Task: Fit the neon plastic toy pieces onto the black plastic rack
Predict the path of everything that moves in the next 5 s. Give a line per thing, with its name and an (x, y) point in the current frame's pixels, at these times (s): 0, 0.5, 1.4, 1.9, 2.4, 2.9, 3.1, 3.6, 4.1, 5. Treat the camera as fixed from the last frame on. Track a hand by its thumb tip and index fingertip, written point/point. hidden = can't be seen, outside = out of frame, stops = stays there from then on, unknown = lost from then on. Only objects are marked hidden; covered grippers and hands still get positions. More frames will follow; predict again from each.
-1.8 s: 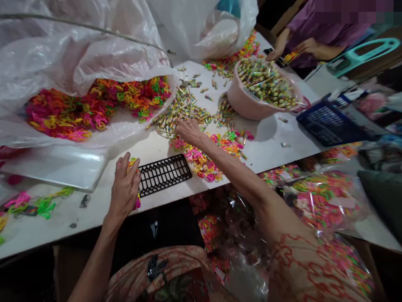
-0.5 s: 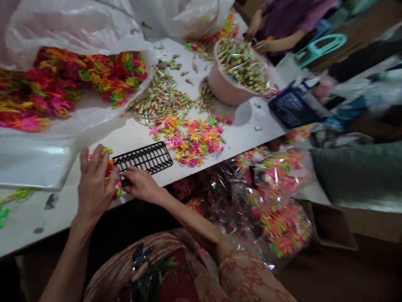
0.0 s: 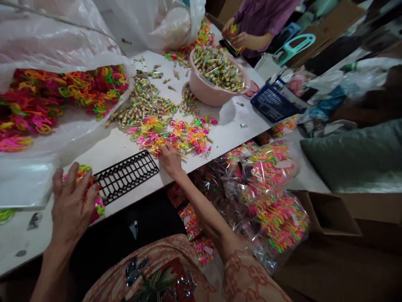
pink toy bicycle with yellow wheel: hidden (178, 144) (134, 156) (108, 162) (108, 173) (83, 165) (86, 163) (86, 163) (86, 163) hidden
yellow toy bicycle with pink wheels: hidden hidden hidden hidden hidden hidden (146, 141) (139, 160) (125, 178) hidden
left hand: (97, 186)/(96, 165) (94, 187)/(91, 167) (93, 183)/(94, 164) (91, 182)/(86, 160) (90, 182)/(86, 160) (94, 183)/(92, 161) (93, 182)/(92, 161) (96, 180)/(97, 161) (96, 179)/(97, 160) (106, 178)/(105, 161)
right hand: (162, 152)/(158, 151) (181, 152)/(177, 150) (144, 172)/(150, 169) (111, 174)/(108, 171) (109, 184)/(107, 186) (101, 175)/(96, 176) (138, 155)/(134, 155) (149, 169)/(146, 168) (113, 193)/(117, 190) (171, 149)/(166, 152)

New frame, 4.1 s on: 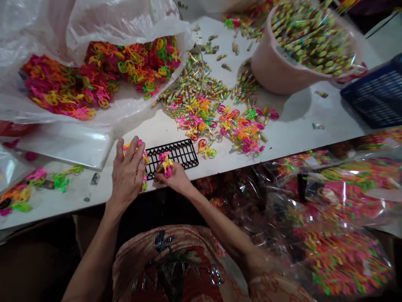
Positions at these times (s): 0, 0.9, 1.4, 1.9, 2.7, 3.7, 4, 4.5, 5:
yellow toy bicycle with red wheel: hidden (204, 145) (157, 144) (147, 150) hidden hidden hidden hidden hidden
green toy bicycle: hidden hidden hidden hidden (224, 125) (183, 162) (161, 166) (154, 178) (152, 182)
left hand: (143, 159)/(146, 142) (152, 161)/(152, 144) (148, 159)/(149, 141) (151, 160)/(153, 142) (151, 156)/(152, 140) (149, 156)/(153, 140) (149, 156)/(152, 141) (156, 159)/(153, 141) (153, 162)/(153, 145)
right hand: (154, 175)/(157, 173) (215, 142)/(208, 144) (155, 152)/(154, 148) (148, 157)/(143, 152) (219, 139)/(218, 138) (167, 171)/(172, 171) (153, 171)/(155, 173) (159, 172)/(156, 171) (211, 152)/(206, 150)

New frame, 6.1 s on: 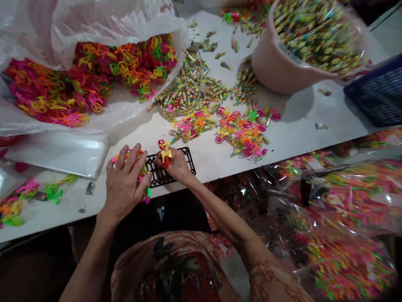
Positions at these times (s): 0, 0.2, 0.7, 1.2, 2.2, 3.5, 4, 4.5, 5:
yellow and orange toy bicycle: (165, 153) (153, 155) (148, 163) hidden hidden hidden hidden hidden hidden
pink and yellow toy bicycle: hidden (181, 128) (183, 128) (181, 149) (153, 177) hidden hidden hidden hidden
orange toy bicycle with lime wheel: hidden hidden hidden hidden hidden (191, 156) (169, 155) (151, 149) hidden
left hand: (149, 172)/(149, 150) (149, 172)/(148, 148) (148, 170)/(148, 148) (154, 174)/(156, 152) (156, 173)/(156, 150) (155, 169)/(156, 146) stops
right hand: (155, 158)/(156, 160) (151, 159)/(150, 162) (164, 143)/(169, 142) (175, 163)/(176, 161) (154, 185)/(151, 185) (184, 167)/(184, 165) (161, 159)/(162, 162) (155, 158)/(152, 158) (193, 121)/(189, 121)

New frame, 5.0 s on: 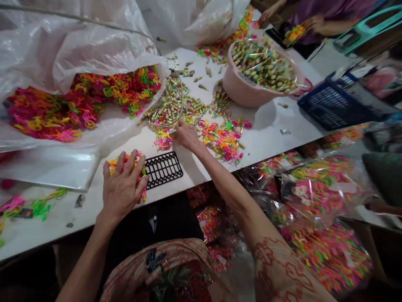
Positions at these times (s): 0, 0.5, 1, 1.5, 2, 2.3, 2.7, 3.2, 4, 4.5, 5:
yellow toy bicycle with magenta wheel: (165, 137) (166, 146) (154, 175) (146, 190) (146, 190) (146, 190) hidden hidden hidden hidden hidden
pink toy bicycle with lime wheel: hidden (155, 143) (155, 143) (156, 143) (165, 149) (152, 151) (144, 155) hidden hidden hidden hidden
yellow and lime toy bicycle: hidden (185, 126) (185, 126) (185, 126) (185, 126) (185, 126) (185, 126) (185, 130) (164, 167) (151, 179) (152, 191)
left hand: (145, 174)/(145, 155) (146, 174)/(146, 154) (145, 174)/(146, 153) (146, 173)/(144, 153) (147, 174)/(147, 153) (145, 173)/(147, 152) (146, 173)/(150, 153) (148, 172)/(152, 154) (148, 172)/(152, 152) (145, 171)/(149, 153) (140, 165)/(143, 149)
right hand: (178, 132)/(175, 133) (166, 157)/(166, 156) (151, 181)/(154, 185) (163, 152)/(159, 153) (160, 158)/(162, 156) (147, 160)/(148, 160) (146, 164)/(143, 162) (192, 134)/(188, 131) (156, 178)/(158, 176) (154, 182)/(148, 183) unknown

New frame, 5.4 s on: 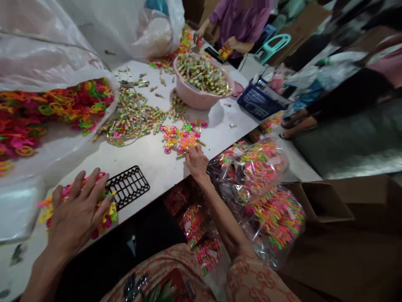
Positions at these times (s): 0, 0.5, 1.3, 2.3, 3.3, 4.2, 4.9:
orange and magenta toy bicycle: (183, 148) (159, 153) (108, 182) hidden hidden hidden hidden
pink, green and yellow toy bicycle: hidden hidden hidden (160, 160) (130, 187) (127, 187) hidden
left hand: (105, 197)/(108, 171) (108, 195)/(107, 169) (107, 196)/(107, 168) (112, 186)/(113, 166) (118, 182)/(129, 175) (123, 189)/(125, 173) (121, 184)/(126, 170)
right hand: (184, 155)/(183, 152) (163, 159)/(161, 157) (109, 185)/(107, 186) (162, 164)/(161, 166) (121, 190)/(126, 189) (127, 198)/(124, 197) (158, 172)/(153, 173)

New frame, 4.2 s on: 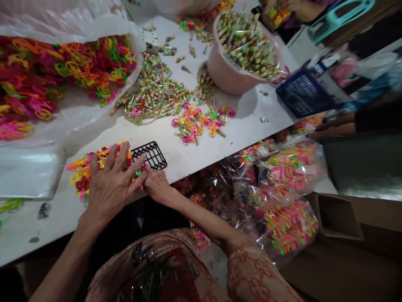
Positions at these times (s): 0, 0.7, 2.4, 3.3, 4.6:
orange and pink toy bicycle: hidden hidden hidden (156, 158) (163, 167)
left hand: (140, 174)/(143, 156) (139, 168)/(145, 154) (136, 168)/(139, 147) (135, 168)/(139, 148) (144, 170)/(145, 171)
right hand: (141, 181)/(138, 178) (175, 160)/(169, 159) unknown

